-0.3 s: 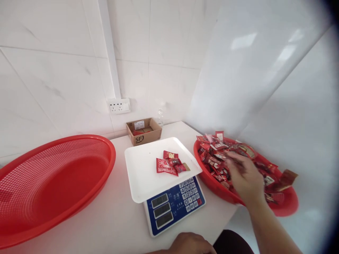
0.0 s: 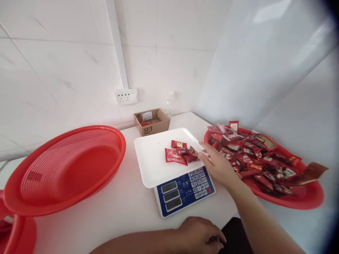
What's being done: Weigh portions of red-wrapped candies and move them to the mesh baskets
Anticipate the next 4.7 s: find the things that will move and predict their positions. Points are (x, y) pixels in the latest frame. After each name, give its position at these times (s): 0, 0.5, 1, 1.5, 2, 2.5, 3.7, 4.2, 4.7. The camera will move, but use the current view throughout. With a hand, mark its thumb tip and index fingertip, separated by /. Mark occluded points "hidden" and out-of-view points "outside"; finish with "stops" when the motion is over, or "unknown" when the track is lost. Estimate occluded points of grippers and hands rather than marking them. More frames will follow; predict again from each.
large red candy packet with white print: (175, 157) (175, 157) (175, 157) (181, 152) (123, 139) (87, 186) stops
dark red candy with cream label: (179, 145) (179, 145) (179, 145) (180, 145) (129, 162) (62, 185) stops
small red candy with gold end: (191, 158) (191, 158) (191, 158) (191, 158) (191, 158) (191, 158) (191, 158) (153, 154) (134, 157)
small dark red candy: (182, 151) (182, 151) (182, 151) (182, 151) (182, 151) (187, 155) (97, 150) (76, 183) (76, 183)
small red candy with white lettering: (193, 152) (194, 153) (194, 153) (194, 153) (194, 153) (194, 153) (98, 150) (96, 172) (96, 172)
left hand: (221, 248)/(227, 243) (222, 251)/(226, 245) (216, 194)/(215, 181) (186, 163)/(180, 143) (131, 145)/(123, 133) (194, 166)/(189, 146) (110, 150)/(103, 149) (160, 159)/(159, 158) unknown
right hand: (200, 153)/(197, 143) (244, 183)/(242, 174) (246, 189)/(240, 176) (245, 191)/(238, 177) (243, 191)/(235, 180) (243, 190)/(237, 177) unknown

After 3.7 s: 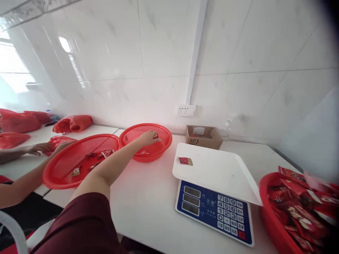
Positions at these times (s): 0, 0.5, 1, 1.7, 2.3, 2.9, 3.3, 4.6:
small red candy with gold end: (185, 161) (190, 158) (175, 153) (157, 147) stops
small dark red candy: (155, 136) (141, 148) stops
small red candy with white lettering: (156, 136) (150, 148) stops
red candy packet with black and white logo: hidden hidden hidden hidden hidden (249, 180) (199, 166) (222, 177)
red candy packet with yellow lettering: hidden hidden hidden hidden hidden (333, 222) (235, 172) (212, 175)
dark red candy packet with white picture: hidden hidden hidden hidden hidden hidden (192, 167) (197, 161)
long red and gold candy: hidden hidden hidden hidden hidden hidden (251, 166) (222, 165)
left hand: (162, 139)/(158, 137) (194, 163)/(194, 164) unknown

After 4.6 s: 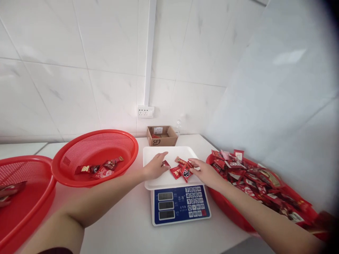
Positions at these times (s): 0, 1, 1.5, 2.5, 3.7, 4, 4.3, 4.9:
small red candy with yellow print: hidden (231, 179) (218, 166) (178, 163) stops
left hand: (170, 166)/(169, 155) (181, 190)/(181, 175) (181, 202)/(183, 183) (186, 201)/(185, 181) (150, 180)/(148, 165) (136, 172)/(132, 161) (137, 169)/(136, 161) (168, 167)/(174, 158)
right hand: (192, 168)/(187, 160) (233, 181)/(226, 176) (217, 168)/(212, 162) (189, 168)/(184, 160) (230, 185)/(222, 182) (233, 180)/(223, 173) (231, 180)/(221, 176) (207, 183)/(205, 169)

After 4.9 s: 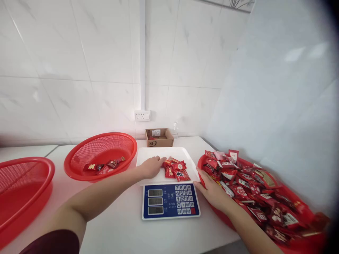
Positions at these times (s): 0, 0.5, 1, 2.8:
red candy packet with black and white logo: (181, 174) (184, 170) (181, 160) (100, 142)
left hand: (158, 166)/(165, 158) (189, 178)/(186, 160) (183, 165)/(181, 156) (105, 145)/(100, 141)

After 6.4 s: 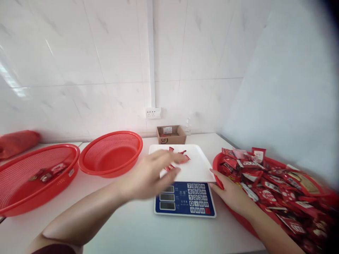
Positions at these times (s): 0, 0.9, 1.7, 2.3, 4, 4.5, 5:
red candy packet with black and white logo: hidden (184, 161) (184, 161) (185, 161) (127, 155) stops
red candy packet with yellow lettering: hidden hidden (164, 165) (176, 165) hidden (121, 168) (121, 168)
dark red candy packet with white picture: hidden hidden (126, 135) (119, 162) stops
left hand: (173, 178)/(176, 156) (178, 165)/(178, 158) (130, 133)/(130, 135) (184, 178)/(185, 155) (150, 156)/(147, 150) (152, 154)/(151, 145) (177, 174)/(182, 162)
right hand: (211, 180)/(209, 169) (211, 181)/(208, 169) (211, 181)/(209, 169) (210, 181)/(209, 169) (211, 179)/(210, 167) (218, 172)/(220, 166) (222, 182)/(216, 173)

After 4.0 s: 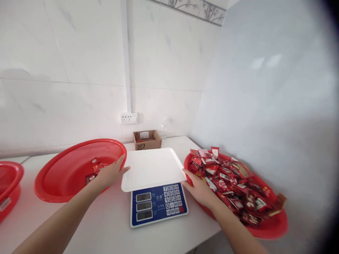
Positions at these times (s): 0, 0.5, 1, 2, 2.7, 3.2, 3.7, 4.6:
bright red rectangular candy packet: hidden hidden hidden (200, 166) (149, 163) (148, 156) (149, 160) (148, 167)
left hand: (127, 166)/(124, 160) (129, 164)/(128, 153) (155, 181)/(159, 168) (146, 167)/(150, 158) (145, 158)/(148, 153) (146, 160)/(148, 151) (147, 163)/(149, 156) (148, 176)/(154, 171)
right hand: (185, 180)/(183, 169) (190, 173)/(191, 166) (193, 180)/(189, 173) (202, 158)/(206, 166) (154, 153)/(159, 162) (158, 158)/(161, 159) (155, 162)/(158, 168) (162, 158)/(163, 155)

